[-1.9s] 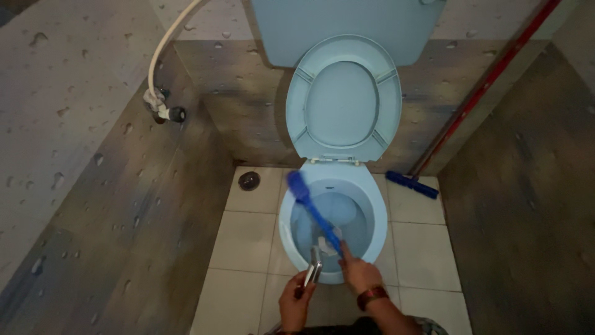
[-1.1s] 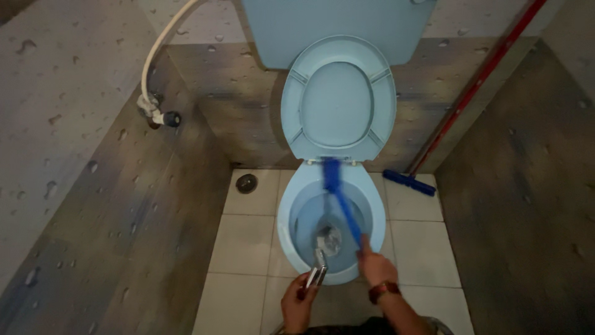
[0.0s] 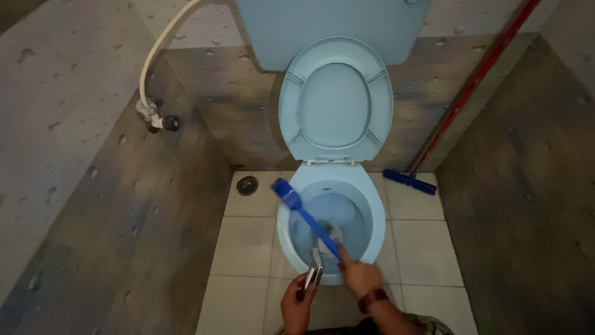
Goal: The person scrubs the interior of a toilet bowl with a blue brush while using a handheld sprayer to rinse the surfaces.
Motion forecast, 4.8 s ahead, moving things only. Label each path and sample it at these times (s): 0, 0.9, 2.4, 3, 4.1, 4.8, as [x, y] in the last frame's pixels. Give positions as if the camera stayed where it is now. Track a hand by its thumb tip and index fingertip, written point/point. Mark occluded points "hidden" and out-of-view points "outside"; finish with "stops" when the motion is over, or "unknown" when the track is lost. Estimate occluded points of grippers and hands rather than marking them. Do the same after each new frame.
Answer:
blue toilet brush: [309, 219] [318, 214] [311, 215] [342, 203] [351, 199] [307, 217]
right hand: [341, 266]/[340, 245] [344, 260]/[347, 242] [345, 260]/[347, 243] [361, 246]/[365, 235] [362, 247]/[368, 227] [340, 263]/[339, 240]

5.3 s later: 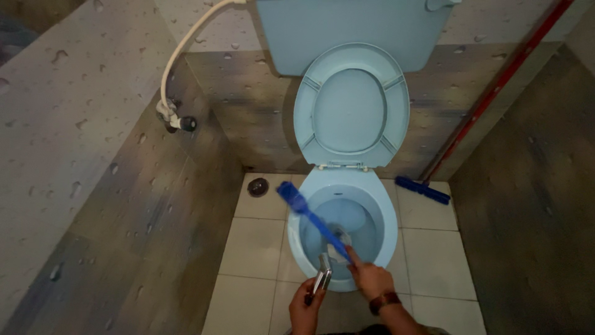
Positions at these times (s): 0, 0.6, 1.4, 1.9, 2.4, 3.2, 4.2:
blue toilet brush: [315, 221] [327, 214] [330, 219] [332, 218] [327, 221] [364, 207] [346, 213]
right hand: [351, 269]/[350, 246] [360, 260]/[360, 241] [355, 263]/[358, 247] [357, 261]/[361, 245] [356, 264]/[358, 248] [374, 255]/[382, 245] [366, 261]/[371, 249]

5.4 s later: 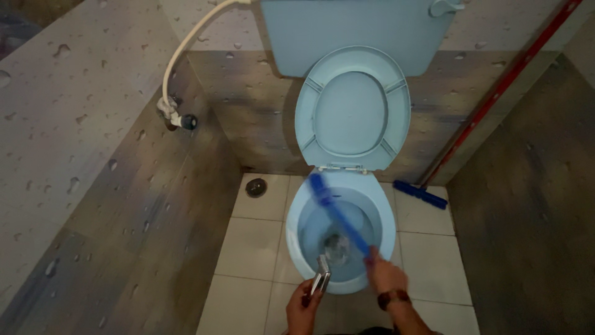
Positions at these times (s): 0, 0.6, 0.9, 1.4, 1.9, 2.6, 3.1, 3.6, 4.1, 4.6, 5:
blue toilet brush: [337, 215] [367, 206] [325, 220] [330, 219] [342, 213] [347, 214] [345, 213] [330, 230] [327, 267] [392, 281] [396, 254]
chrome handheld sprayer: [321, 279] [320, 278] [320, 278] [321, 279] [320, 279] [315, 277] [319, 276] [312, 272] [315, 310] outside [266, 325]
left hand: [319, 292]/[315, 281] [319, 291]/[313, 280] [319, 291]/[313, 280] [320, 291]/[315, 280] [319, 292]/[314, 281] [319, 286]/[313, 278] [319, 285]/[314, 274] [314, 291]/[306, 275] [315, 332]/[304, 318] outside outside/[261, 328]
right hand: [366, 259]/[371, 249] [375, 255]/[383, 249] [358, 263]/[361, 250] [362, 262]/[365, 247] [371, 260]/[374, 243] [364, 259]/[371, 247] [362, 258]/[367, 244] [360, 274]/[362, 258] [357, 314]/[360, 296] outside/[425, 323] [441, 304]/[444, 293]

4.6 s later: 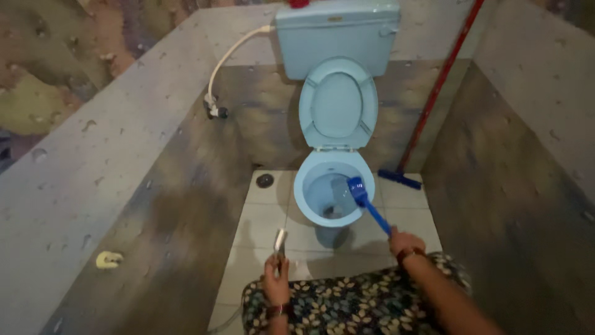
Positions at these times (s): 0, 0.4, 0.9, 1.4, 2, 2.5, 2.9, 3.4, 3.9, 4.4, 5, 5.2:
blue toilet brush: [369, 207] [372, 193] [369, 172] [322, 196] [321, 181] [321, 202] [317, 182] [317, 198] [317, 187] [348, 170] [352, 214] [328, 218]
chrome handheld sprayer: [279, 249] [283, 242] [286, 245] [295, 244] [299, 235] [294, 236] [297, 234] [296, 232] [297, 235] [288, 232] stops
left hand: [286, 260]/[275, 254] [287, 252]/[279, 247] [288, 255]/[283, 252] [295, 253]/[292, 247] [297, 242]/[293, 235] [294, 242]/[289, 235] [296, 241]/[292, 235] [295, 239]/[292, 233] [296, 241]/[292, 235] [287, 240]/[284, 234] [292, 240]/[287, 235] [292, 241]/[288, 235]
right hand: [390, 238]/[393, 234] [402, 219]/[405, 215] [371, 205]/[378, 196] [348, 218]/[344, 207] [344, 194]/[338, 188] [352, 220]/[342, 209] [337, 193]/[332, 189] [354, 221]/[338, 207] [338, 203]/[332, 196] [359, 185]/[360, 182] [374, 246]/[372, 227] [351, 251]/[350, 234]

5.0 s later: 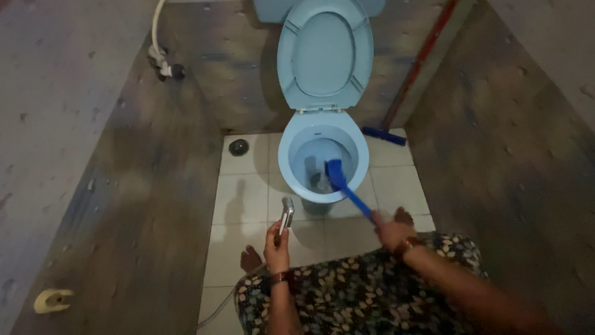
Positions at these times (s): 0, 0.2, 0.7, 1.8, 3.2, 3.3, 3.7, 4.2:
blue toilet brush: [350, 193] [322, 199] [323, 142] [307, 190] [312, 178] [308, 160] [362, 139] [367, 197]
left hand: [286, 231]/[279, 223] [286, 232]/[280, 224] [282, 228]/[277, 221] [288, 231]/[282, 222] [286, 219]/[283, 210] [284, 217]/[280, 209] [280, 220]/[276, 212] [292, 224]/[286, 215]
right hand: [376, 228]/[373, 207] [351, 234]/[348, 215] [343, 163]/[337, 151] [344, 216]/[333, 200] [342, 209]/[333, 191] [337, 185]/[328, 171] [384, 159]/[376, 147] [394, 231]/[391, 209]

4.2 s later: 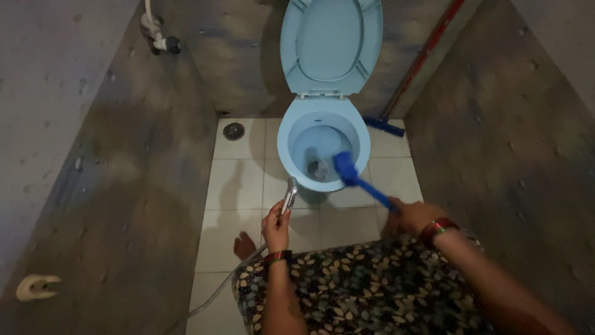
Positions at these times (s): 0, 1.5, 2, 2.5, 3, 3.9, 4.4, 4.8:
blue toilet brush: [365, 185] [361, 188] [300, 136] [376, 137] [334, 187] [325, 170] [360, 140] [355, 127]
right hand: [392, 220]/[390, 198] [405, 222]/[388, 202] [328, 153]/[319, 145] [405, 157]/[392, 144] [369, 218]/[358, 199] [350, 194]/[341, 176] [391, 151]/[376, 142] [390, 142]/[374, 131]

